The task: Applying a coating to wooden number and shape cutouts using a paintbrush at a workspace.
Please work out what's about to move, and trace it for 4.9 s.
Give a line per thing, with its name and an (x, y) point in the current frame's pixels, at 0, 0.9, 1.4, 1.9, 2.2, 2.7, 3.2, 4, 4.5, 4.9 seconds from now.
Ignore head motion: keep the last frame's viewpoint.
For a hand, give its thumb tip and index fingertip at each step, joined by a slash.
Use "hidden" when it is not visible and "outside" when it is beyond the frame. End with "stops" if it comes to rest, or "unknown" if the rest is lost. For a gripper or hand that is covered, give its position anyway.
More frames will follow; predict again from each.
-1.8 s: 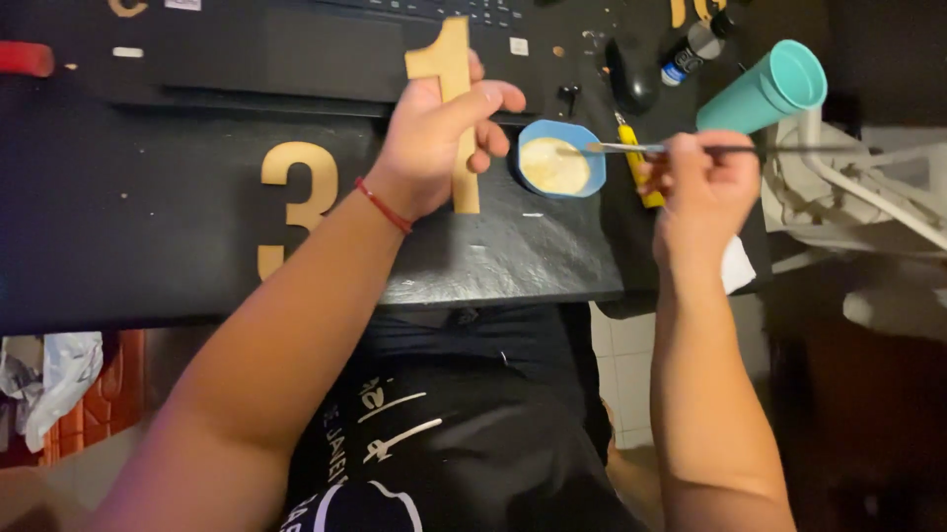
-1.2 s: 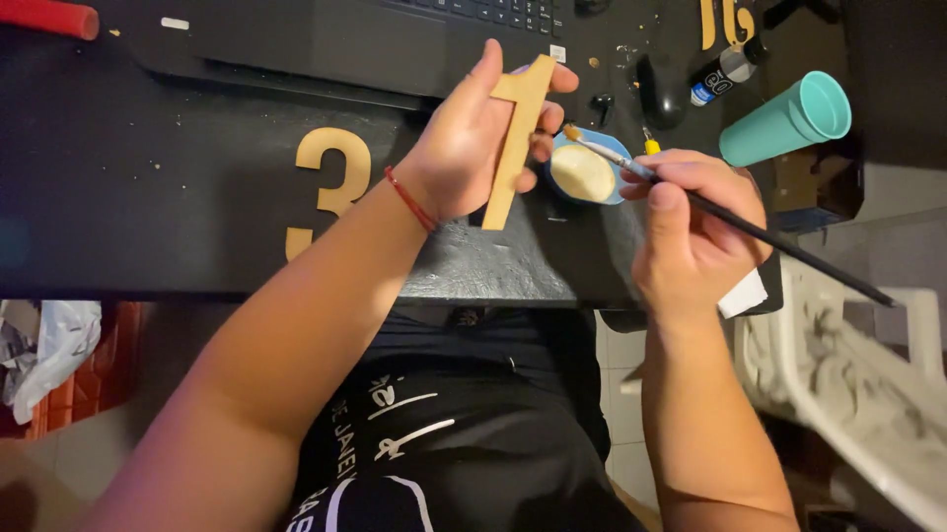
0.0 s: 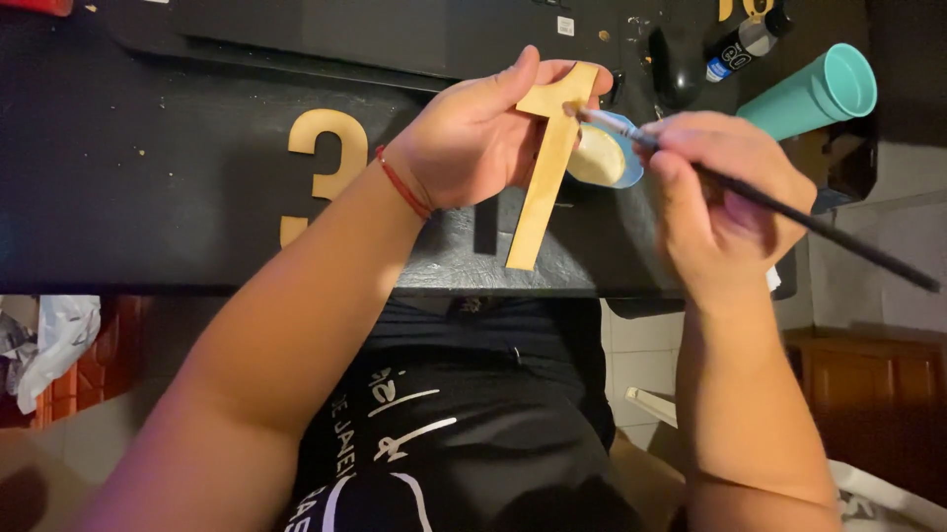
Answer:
wooden number 1 cutout: (552, 160) (554, 175) (551, 180) (525, 244) (522, 243) (550, 168) stops
black-handled paintbrush: (735, 186) (751, 223) (747, 243) (462, 8) outside (838, 47) (682, 313) (673, 304) (664, 317) (663, 306)
left hand: (535, 49)/(605, 93) (542, 64)/(616, 110) (552, 73)/(616, 124) (578, 175)/(607, 223) (578, 179)/(604, 235) (550, 79)/(610, 105) (533, 83)/(587, 107) (534, 83)/(596, 102) (549, 88)/(607, 102) (550, 86)/(608, 98)
right hand: (658, 156)/(660, 154) (668, 194)/(667, 193) (695, 213)/(686, 219) (485, 16)/(490, 18) outside (898, 81)/(821, 53) (630, 290)/(626, 267) (629, 281)/(619, 273) (614, 293)/(603, 287) (621, 287)/(604, 286)

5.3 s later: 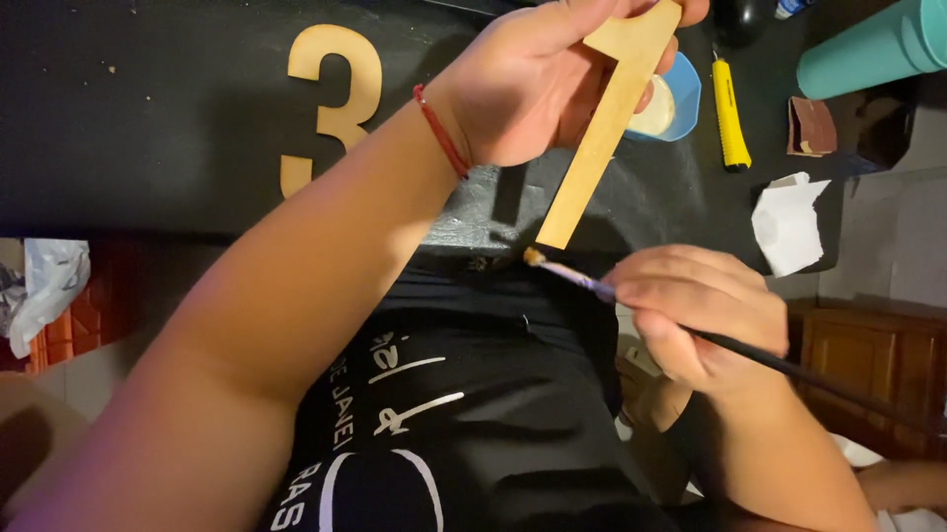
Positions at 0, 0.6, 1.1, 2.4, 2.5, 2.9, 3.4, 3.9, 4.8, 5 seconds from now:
wooden number 1 cutout: (611, 118) (613, 117) (609, 113) (612, 114) (609, 120) (613, 125) (626, 141) (625, 143) (633, 196) (622, 200)
black-handled paintbrush: (715, 337) (733, 283) (734, 291) (757, 297) (770, 276) (757, 314) (784, 257) (837, 225) (892, 209) (911, 184)
left hand: outside/(697, 5) outside/(697, 12) outside/(671, 20) outside/(701, 0) outside/(701, 7) outside/(710, 21) outside/(724, 42) (642, 5)/(723, 61) (663, 77)/(729, 21) (669, 92)/(726, 30)
right hand: (655, 306)/(631, 293) (669, 267)/(647, 257) (678, 273)/(649, 259) (696, 276)/(671, 263) (719, 259)/(690, 250) (691, 288)/(673, 282) (730, 228)/(700, 222) (785, 189)/(741, 182) (853, 178)/(810, 167) (896, 163)/(844, 146)

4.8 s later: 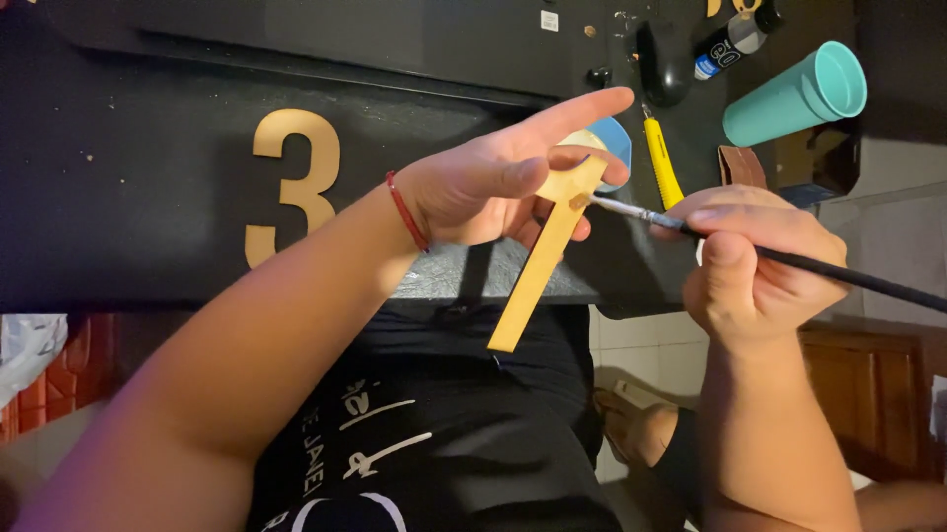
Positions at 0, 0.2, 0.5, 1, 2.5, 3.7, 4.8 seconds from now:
wooden number 1 cutout: (550, 248) (543, 252) (549, 262) (537, 278) (538, 280) (531, 281) (504, 233)
black-handled paintbrush: (758, 250) (771, 229) (756, 274) (771, 263) (757, 305) (706, 399) hidden
left hand: (536, 166)/(622, 102) (545, 175)/(622, 109) (547, 197)/(624, 105) (533, 207)/(620, 109) (538, 219)/(628, 133) (548, 208)/(634, 130) (498, 294)/(460, 179)
right hand: (721, 226)/(697, 217) (752, 213)/(721, 198) (722, 248)/(694, 239) (750, 259)/(719, 247) (722, 286)/(711, 272) (673, 350)/(668, 343) unknown

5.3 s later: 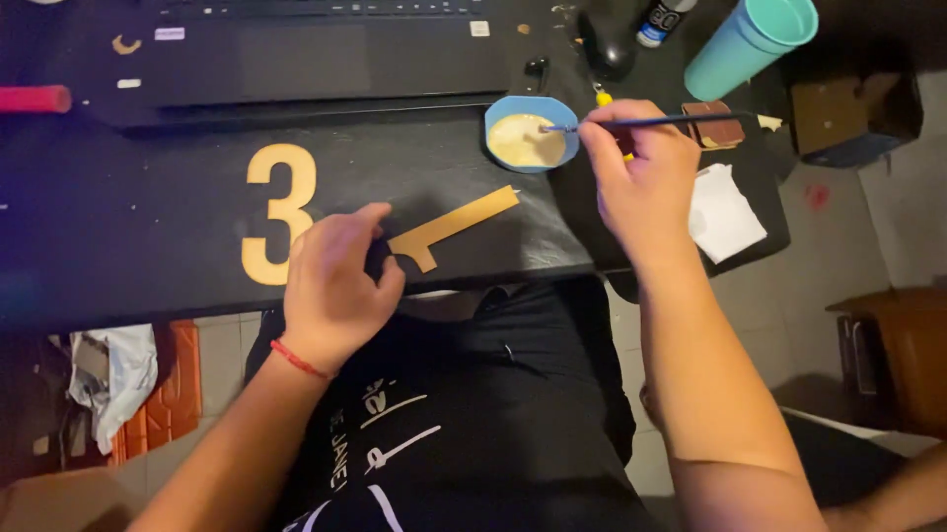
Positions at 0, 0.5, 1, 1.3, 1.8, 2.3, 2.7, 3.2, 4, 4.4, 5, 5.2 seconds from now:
black-handled paintbrush: (648, 123) (690, 129) (566, 239) (524, 252) (524, 251) (532, 248) (520, 240) (520, 241) (519, 244) (528, 240) (521, 242) (518, 250)
left hand: (383, 260)/(387, 210) (398, 237)/(391, 228) (399, 236)/(390, 226) (395, 234)/(383, 223) stops
right hand: (586, 125)/(591, 124) (654, 117)/(658, 125) (531, 231)/(545, 229) (483, 246)/(491, 249) (482, 243)/(494, 248) (486, 240)/(501, 245) (474, 237)/(490, 240) (476, 237)/(490, 238) (473, 242)/(488, 244) (484, 234)/(498, 241) (483, 229)/(493, 238) (485, 238)/(500, 245)

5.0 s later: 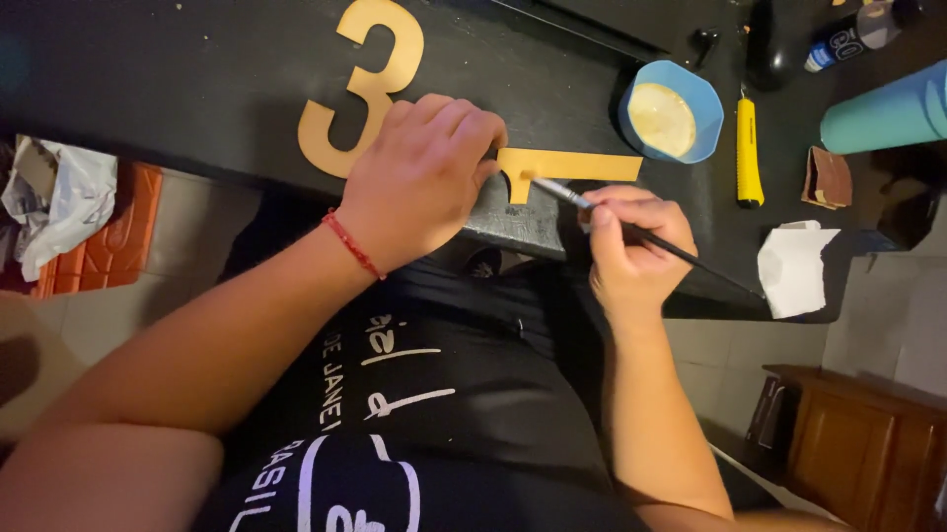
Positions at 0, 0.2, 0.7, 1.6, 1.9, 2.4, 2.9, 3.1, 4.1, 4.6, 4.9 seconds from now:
wooden number 1 cutout: (565, 164) (561, 166) (564, 165) (567, 163) (572, 161) (544, 138) (530, 104) (548, 70) outside outside outside
black-handled paintbrush: (644, 233) (637, 241) (631, 237) (652, 233) (612, 278) (809, 294) (787, 306) (764, 299) (864, 436) (864, 418) (863, 416)
left hand: (487, 167)/(490, 150) (482, 168)/(487, 154) (482, 163)/(481, 154) (490, 168)/(489, 156) (493, 167)/(491, 155) (463, 137)/(472, 111) (443, 89)/(446, 58) (453, 57)/(453, 16) outside outside outside
right hand: (603, 202)/(611, 216) (605, 214)/(614, 227) (596, 210)/(604, 221) (625, 201)/(633, 210) (598, 240)/(601, 251) (818, 269)/(791, 284) (788, 278)/(779, 276) (764, 269)/(764, 270) (800, 419)/(832, 416) (791, 417)/(849, 409) (842, 411)/(834, 376)

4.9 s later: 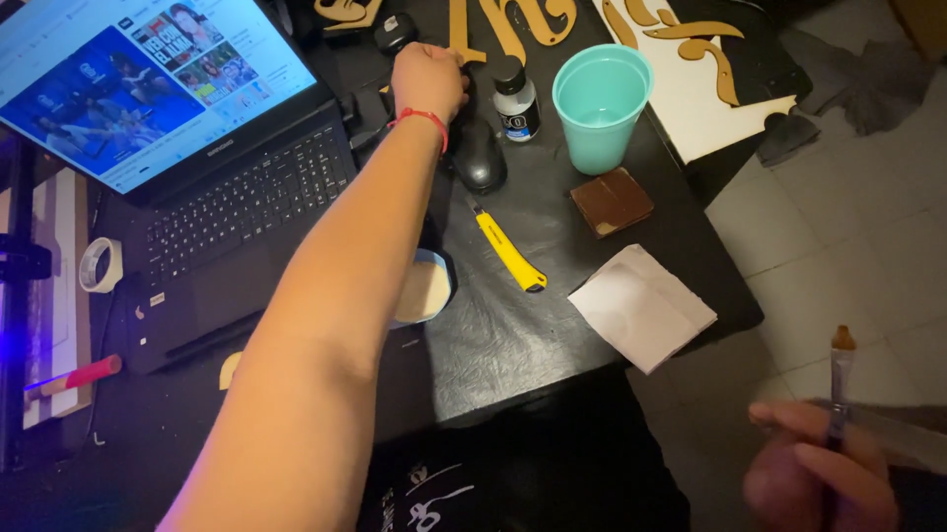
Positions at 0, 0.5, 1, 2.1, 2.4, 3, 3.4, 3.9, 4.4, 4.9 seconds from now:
wooden number 1 cutout: (460, 30) (460, 72) (460, 72) (460, 72) (460, 72) (460, 72) hidden hidden hidden hidden
wooden number 3 cutout: (231, 375) (231, 375) (231, 375) (348, 372) (332, 391) (323, 396) (314, 387) (300, 398) (279, 408) (252, 385)
black-handled paintbrush: (833, 451) (834, 494) (548, 502) (439, 294) (422, 255) (451, 315) (402, 405) (409, 419) (424, 436) (333, 483)
left hand: (441, 55)/(458, 62) (351, 104)/(359, 124) (68, 431)/(85, 451) (306, 359)/(305, 344) (296, 400)/(294, 371) (298, 401)/(305, 361) (275, 380)/(303, 349) (274, 387)/(292, 356) (238, 400)/(282, 336) (143, 364)/(238, 304)
right hand: (802, 453)/(761, 409) outside/(794, 499) outside/(548, 507) (413, 295)/(415, 287) (410, 271)/(406, 267) (447, 309)/(453, 302) (385, 400)/(400, 387) (388, 411)/(403, 401) (401, 424)/(416, 415) (314, 474)/(342, 450)

